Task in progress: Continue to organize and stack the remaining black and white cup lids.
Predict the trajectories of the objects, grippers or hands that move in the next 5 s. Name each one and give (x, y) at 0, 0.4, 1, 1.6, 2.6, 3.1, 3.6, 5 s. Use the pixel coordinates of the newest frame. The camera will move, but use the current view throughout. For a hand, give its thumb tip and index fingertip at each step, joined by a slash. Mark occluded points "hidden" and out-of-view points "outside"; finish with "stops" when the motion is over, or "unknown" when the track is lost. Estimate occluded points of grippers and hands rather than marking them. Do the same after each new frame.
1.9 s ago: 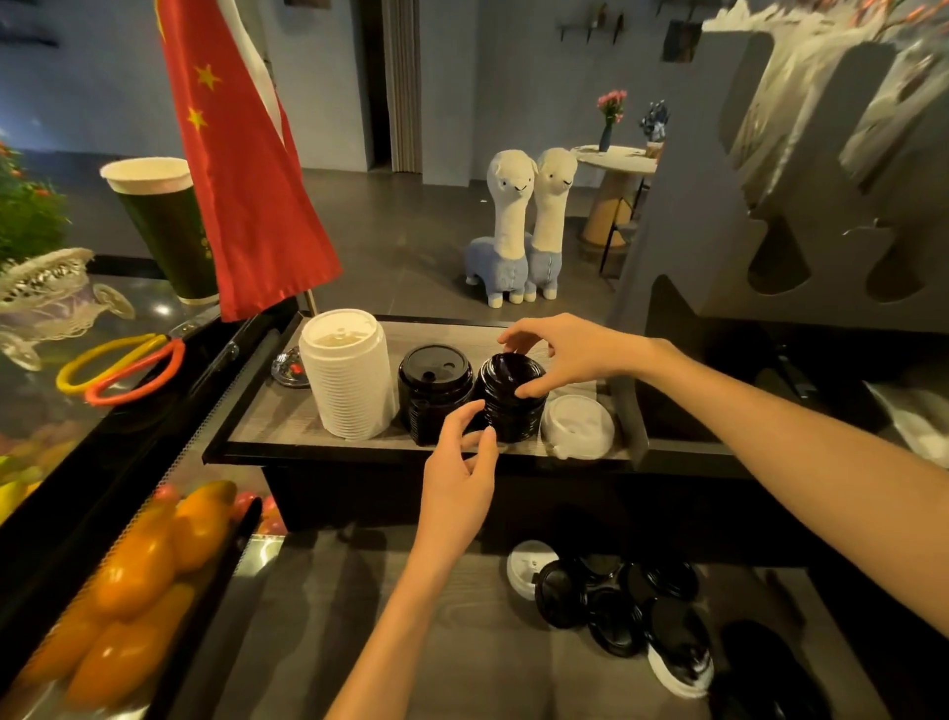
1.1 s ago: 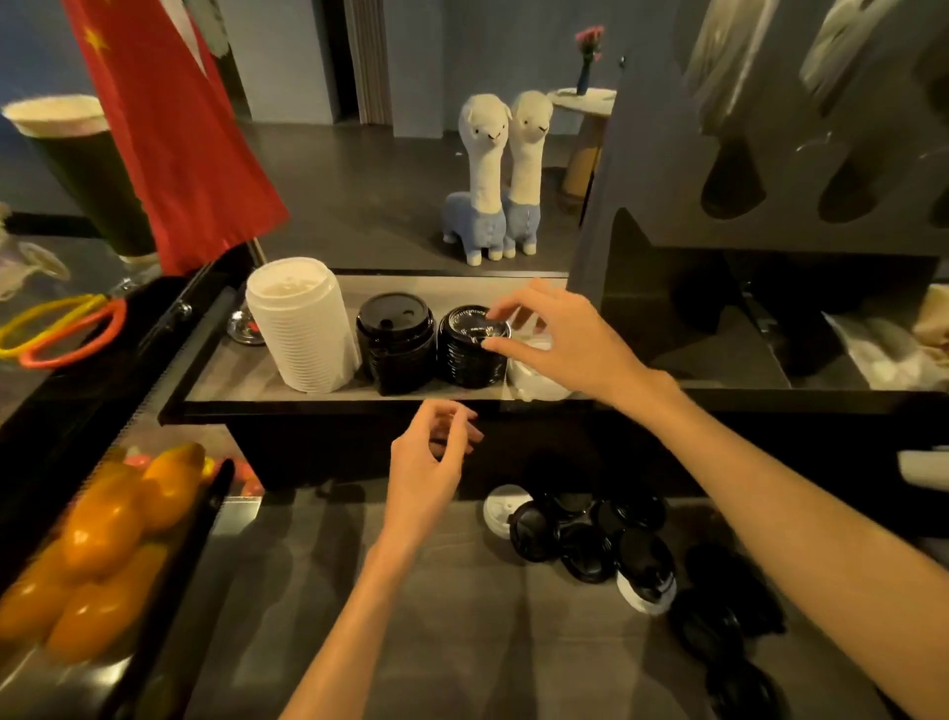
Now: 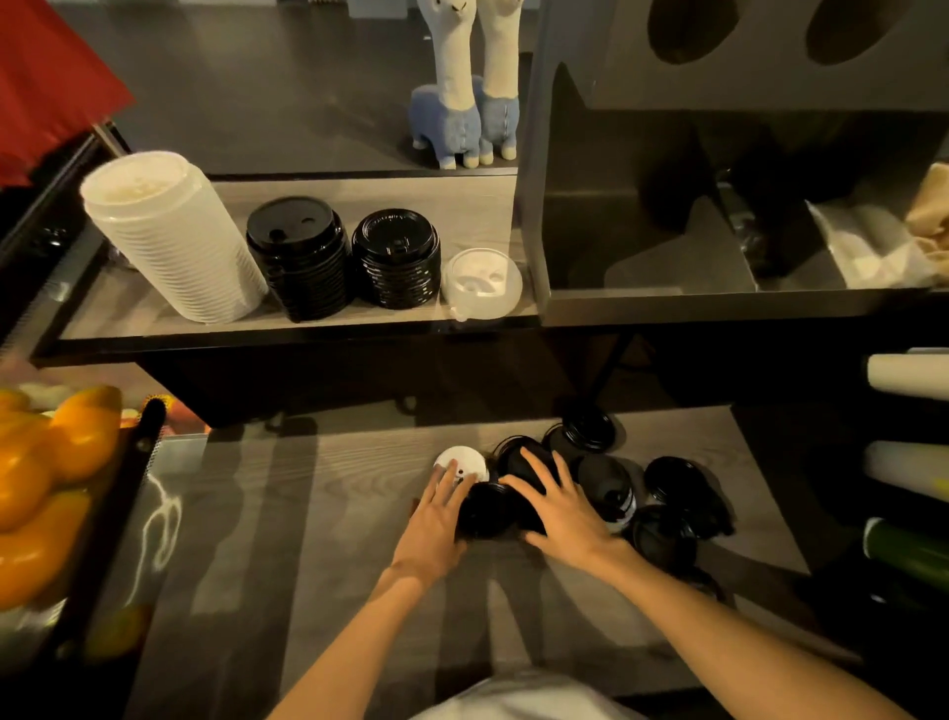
white cup lid: (460, 466) (461, 510) (458, 467) (446, 459) (446, 474) (408, 433) (249, 302) (127, 172)
black sip-hole cup lid: (519, 462) (526, 498) (534, 500) stops
left hand: (463, 530)/(470, 467) (471, 543)/(456, 471) (481, 501)/(444, 423) (419, 462)/(461, 431) (406, 463)/(470, 440) (372, 420)/(428, 401) (166, 304)/(266, 282) (185, 242)/(112, 167)
right hand: (523, 533)/(506, 474) (526, 539)/(523, 468) (480, 470)/(474, 436) (468, 489)/(449, 393) (479, 504)/(448, 404) (441, 475)/(393, 375) (269, 344)/(232, 232) (167, 201)/(119, 120)

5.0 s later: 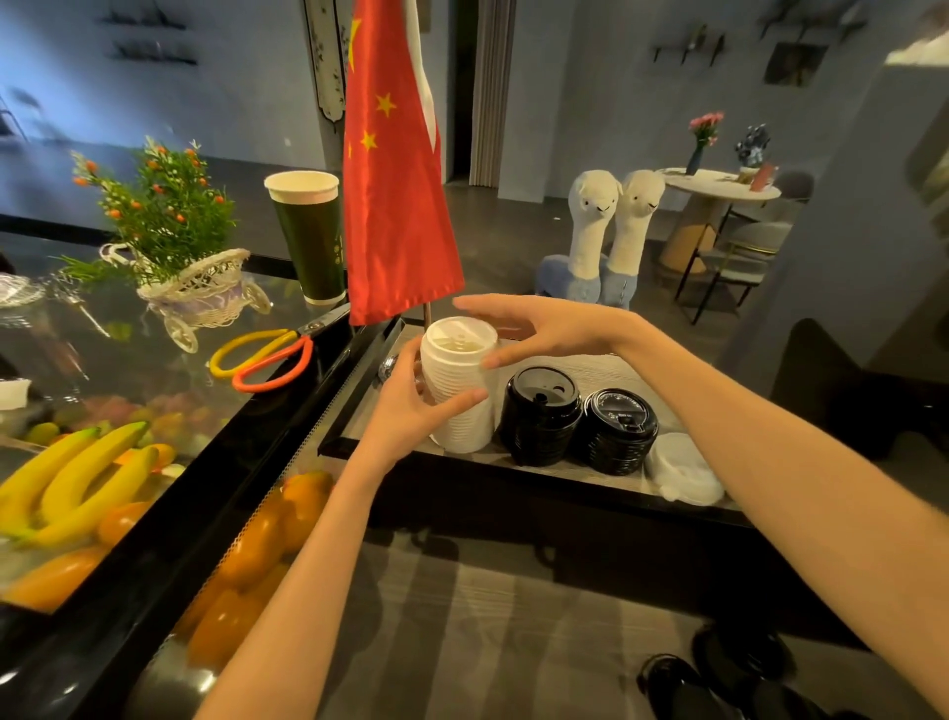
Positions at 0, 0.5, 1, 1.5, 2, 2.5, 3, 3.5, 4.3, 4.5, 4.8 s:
black flip-tab cup lid: outside outside outside outside (639, 703) (596, 617) (526, 501) (514, 489) (588, 419) (621, 396) (648, 374)
black sip-hole cup lid: (685, 698) (685, 698) (697, 706) (706, 678) (699, 659) (655, 547) (565, 376) (543, 388) hidden hidden hidden
left hand: (484, 395)/(443, 332) (557, 541)/(538, 522) outside outside/(624, 700) (631, 666)/(648, 642) (595, 561)/(609, 579) (528, 429)/(511, 401) (515, 410)/(524, 403) (549, 388)/(538, 367) (578, 354)/(568, 345) (565, 372)/(573, 366)
right hand: (488, 367)/(461, 305) (663, 517)/(636, 484) outside/(692, 683) (701, 715)/(710, 647) (712, 710)/(708, 620) (684, 600)/(672, 498) (575, 398)/(568, 340) (545, 408)/(544, 356) (609, 442)/(586, 369) (651, 429)/(618, 346) (657, 400)/(652, 338)

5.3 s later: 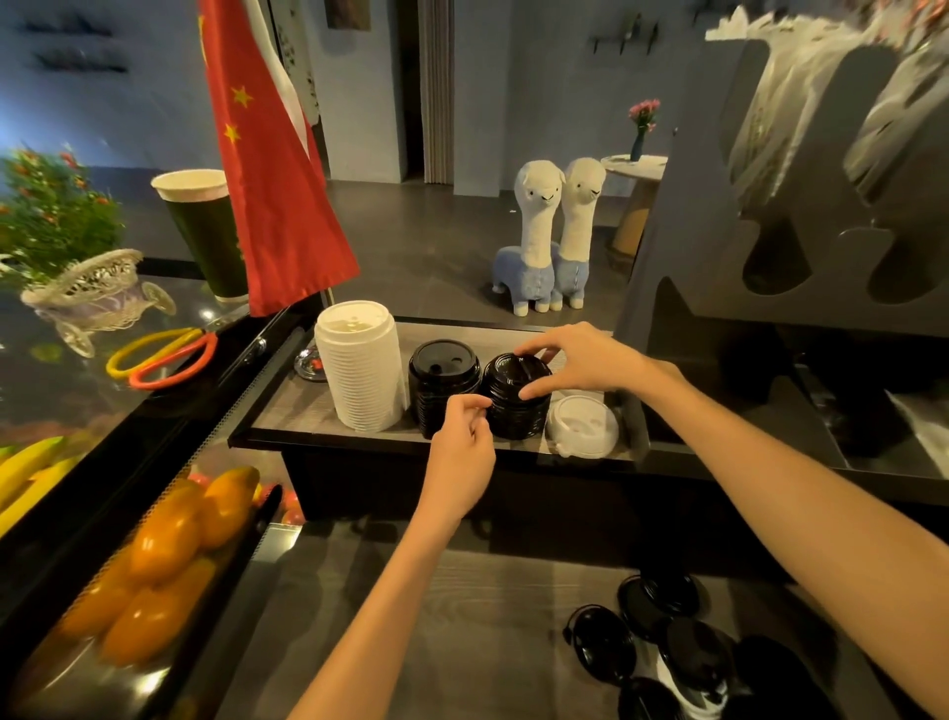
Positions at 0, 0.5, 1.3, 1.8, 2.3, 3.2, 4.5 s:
black sip-hole cup lid: (602, 643) (602, 643) (602, 643) (616, 653) (589, 619) (547, 623) (490, 455)
black flip-tab cup lid: (649, 702) (649, 702) (649, 702) (650, 718) (696, 649) (578, 566) (519, 375)
left hand: (479, 420)/(485, 400) (483, 420)/(482, 388) (544, 539)/(554, 535) (606, 684)/(614, 606) (583, 598)/(589, 606) (567, 590)/(580, 555) (495, 412)/(516, 418)
right hand: (521, 390)/(514, 349) (523, 402)/(518, 354) (604, 545)/(597, 526) outside/(650, 658) (688, 653)/(683, 603) (583, 565)/(582, 519) (524, 390)/(526, 333)

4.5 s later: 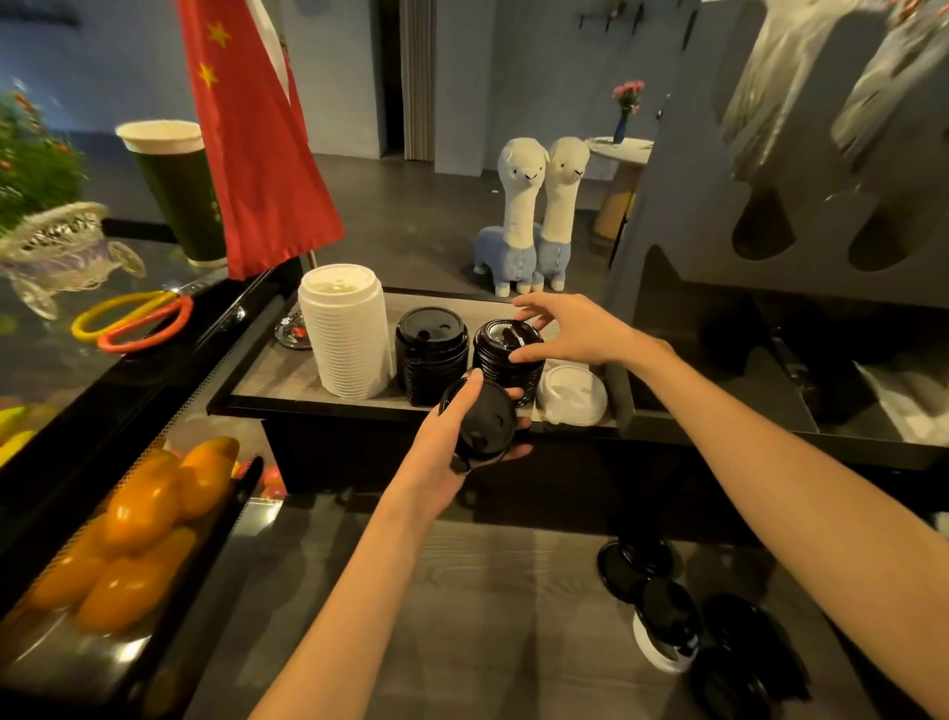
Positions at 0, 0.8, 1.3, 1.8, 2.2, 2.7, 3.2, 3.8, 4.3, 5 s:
black sip-hole cup lid: (479, 420) (467, 414) (429, 350) (430, 318) stops
black plastic cup lid: (727, 684) (727, 684) (727, 684) (727, 684) (727, 684) (727, 684) (727, 684) (736, 697) (741, 655) (652, 635)
black flip-tab cup lid: outside outside outside outside outside outside outside outside outside (749, 642)
left hand: (485, 376)/(505, 385) (435, 377)/(489, 385) (383, 321)/(438, 323) (389, 361)/(387, 335) (390, 360)/(392, 341) (386, 377)/(398, 366) (607, 585)/(608, 584) outside/(723, 659) (767, 680)/(726, 617) (660, 619)/(658, 604)
right hand: (512, 357)/(514, 301) (509, 337)/(514, 292) (445, 365)/(428, 305) (430, 325)/(430, 287) (431, 336)/(431, 300) (476, 331)/(475, 303) (710, 594)/(705, 573) outside outside/(807, 701) (718, 683)/(716, 563)

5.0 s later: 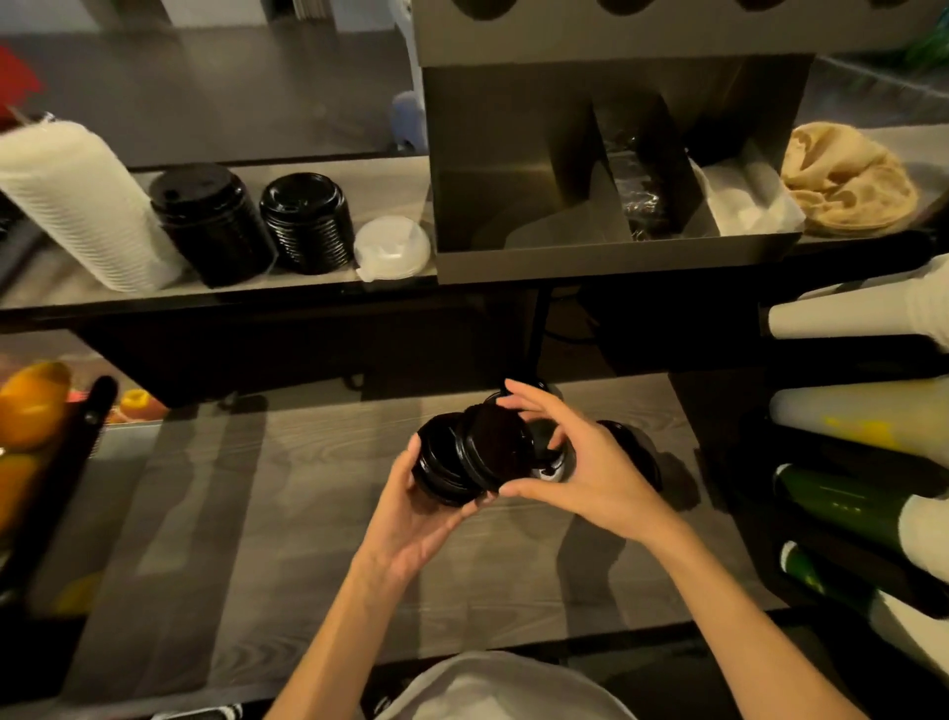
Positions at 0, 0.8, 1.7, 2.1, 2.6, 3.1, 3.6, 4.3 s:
black plastic cup lid: (446, 459) (358, 464) (342, 440) (343, 437) (344, 418) (283, 321) (245, 227) (282, 192)
black flip-tab cup lid: (495, 444) (360, 456) (353, 428) (352, 430) (347, 410) (276, 309) (235, 210) (277, 177)
left hand: (441, 442)/(473, 433) (339, 424)/(402, 429) (319, 414)/(387, 412) (317, 411)/(389, 410) (300, 376)/(378, 388) (279, 314)/(299, 322) (219, 207)/(257, 217) (255, 244)/(243, 212)
right hand: (503, 487)/(510, 385) (388, 497)/(353, 406) (358, 474)/(350, 374) (347, 484)/(347, 377) (383, 387)/(385, 364) (308, 345)/(294, 239) (264, 245)/(241, 173) (291, 200)/(289, 155)

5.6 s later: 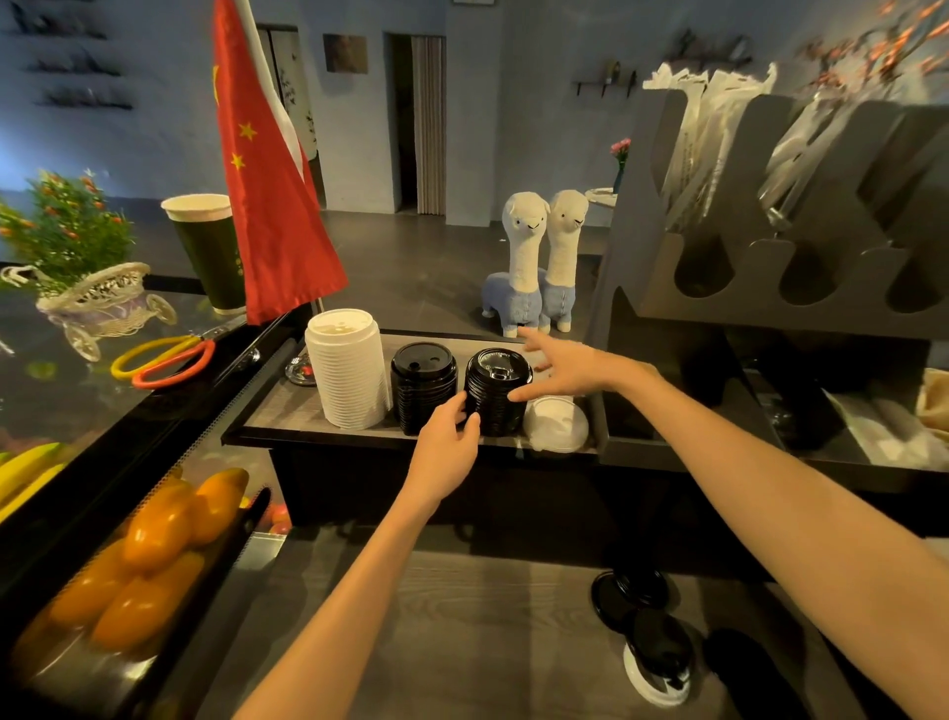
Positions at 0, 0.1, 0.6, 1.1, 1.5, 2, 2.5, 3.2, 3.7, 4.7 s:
black sip-hole cup lid: (660, 644) (660, 644) (660, 644) (681, 647) (657, 641) (611, 668) (582, 659) (551, 649) (507, 576) (453, 422)
glossy black cup lids: (753, 675) (753, 675) (753, 675) (753, 686) (751, 698) (743, 652) (639, 618) (611, 599) (541, 535) (493, 362)
left hand: (477, 413)/(462, 383) (477, 419)/(471, 394) (606, 630)/(603, 620) (677, 685)/(659, 610) (675, 689)/(628, 616) (625, 678)/(604, 645) (561, 609)/(592, 611) (517, 587)/(574, 595) (493, 511)/(528, 509) (442, 376)/(456, 383)
right hand: (511, 393)/(516, 328) (519, 385)/(529, 322) (679, 614)/(683, 595) outside/(752, 665) outside/(745, 676) (702, 685)/(733, 631) (605, 653)/(616, 566) (587, 642)/(583, 544) (522, 570)/(510, 487) (482, 372)/(506, 339)

